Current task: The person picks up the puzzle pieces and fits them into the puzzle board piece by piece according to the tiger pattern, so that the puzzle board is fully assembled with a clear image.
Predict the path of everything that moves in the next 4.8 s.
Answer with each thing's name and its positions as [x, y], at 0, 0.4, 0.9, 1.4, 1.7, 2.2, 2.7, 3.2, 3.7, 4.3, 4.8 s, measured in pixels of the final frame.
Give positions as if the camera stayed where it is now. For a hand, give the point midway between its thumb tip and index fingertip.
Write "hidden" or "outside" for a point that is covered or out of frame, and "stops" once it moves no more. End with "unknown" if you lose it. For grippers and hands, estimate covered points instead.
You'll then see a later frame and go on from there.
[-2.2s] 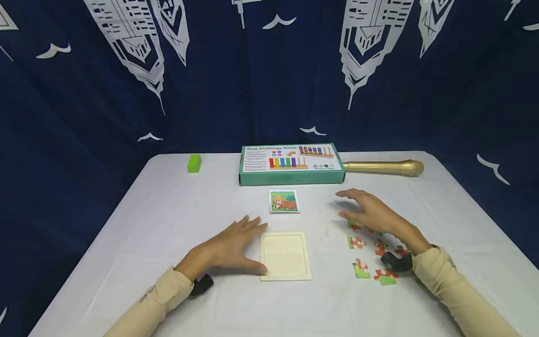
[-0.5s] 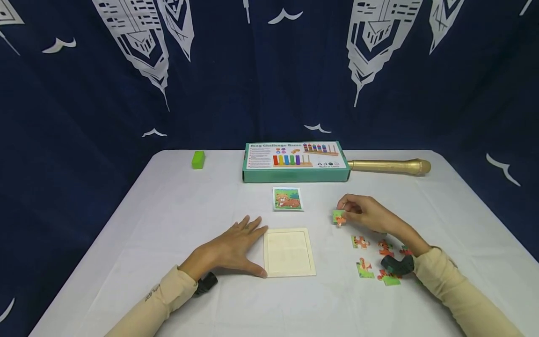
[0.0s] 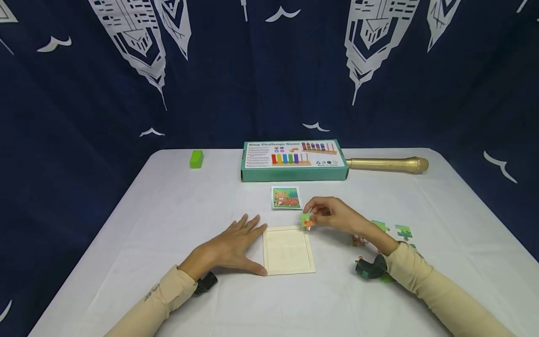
green and orange corner puzzle piece: [308, 221] [286, 228] [275, 234] stops
right hand: [314, 217] [297, 223] [284, 229] [283, 232] [282, 232] [282, 233] [283, 233] [311, 217] [358, 206] [386, 212] [385, 224]

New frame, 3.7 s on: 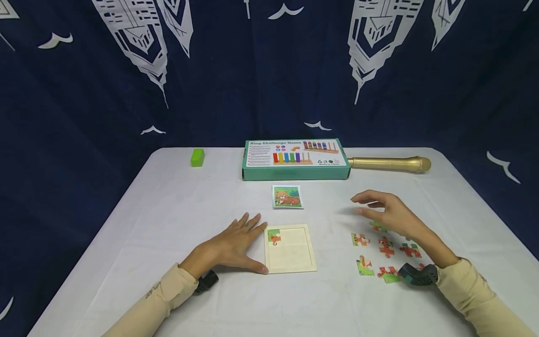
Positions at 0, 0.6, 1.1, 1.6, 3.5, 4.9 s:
light green edge puzzle piece with orange tab: [378, 227] [378, 227] [378, 227] [379, 225] [370, 210] [326, 209]
right hand: [360, 206] [388, 212] [387, 224] [387, 226] [377, 212] [335, 211]

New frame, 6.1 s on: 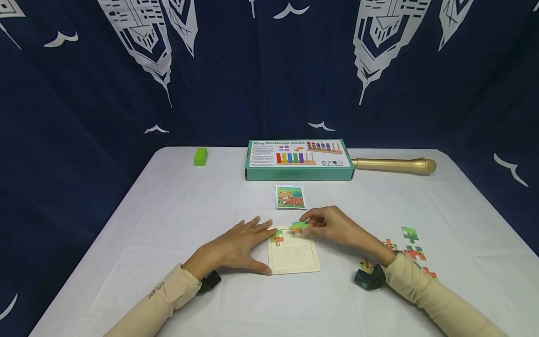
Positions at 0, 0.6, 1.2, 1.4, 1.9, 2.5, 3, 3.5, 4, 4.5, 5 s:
light green edge puzzle piece with orange tab: [299, 227] [291, 230] [289, 233] stops
right hand: [308, 228] [301, 232] [297, 235] [297, 235] [296, 235] [296, 235] [296, 236] [296, 238] [295, 237] [318, 221] [364, 217]

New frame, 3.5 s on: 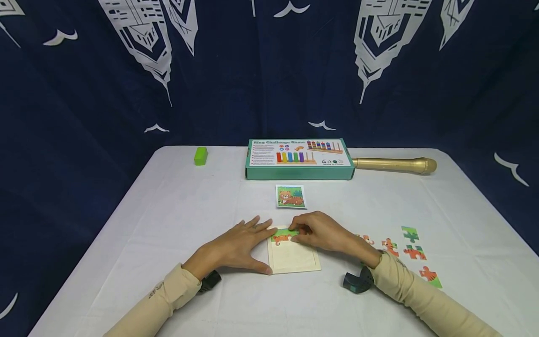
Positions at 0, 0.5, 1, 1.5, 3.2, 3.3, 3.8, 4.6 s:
green and teal corner puzzle piece: [410, 233] [410, 233] [410, 233] hidden [411, 233] [410, 233] [412, 232] [398, 217]
right hand: [296, 237] [295, 236] [319, 220] [364, 216] [415, 235] [416, 235] [416, 234] [401, 219]

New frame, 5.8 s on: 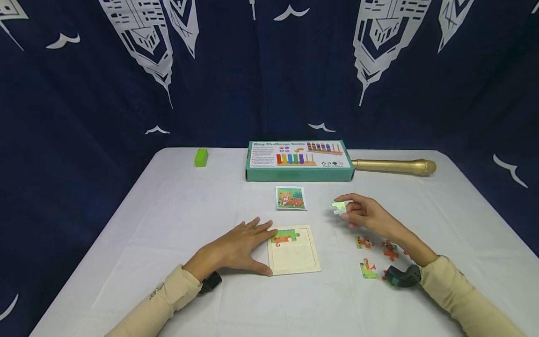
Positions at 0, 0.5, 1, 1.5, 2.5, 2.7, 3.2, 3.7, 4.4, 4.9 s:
green and teal corner puzzle piece: [339, 208] [322, 216] [311, 225] [304, 231] stops
right hand: [344, 209] [329, 216] [320, 226] [313, 231] [310, 234] [310, 234] [310, 236] [310, 235] [310, 236] [331, 228]

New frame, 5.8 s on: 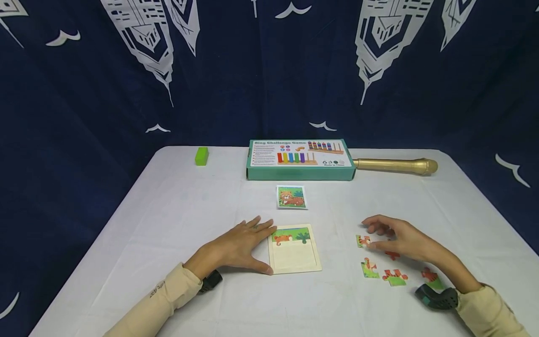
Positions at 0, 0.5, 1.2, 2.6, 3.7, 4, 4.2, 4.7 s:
orange and white tiger face puzzle piece: [364, 242] [364, 242] [364, 241] [355, 223] [314, 232] [305, 237] [299, 239] [292, 240]
right hand: [370, 236] [371, 242] [372, 243] [361, 223] [325, 229] [315, 233] [312, 234] [305, 239]

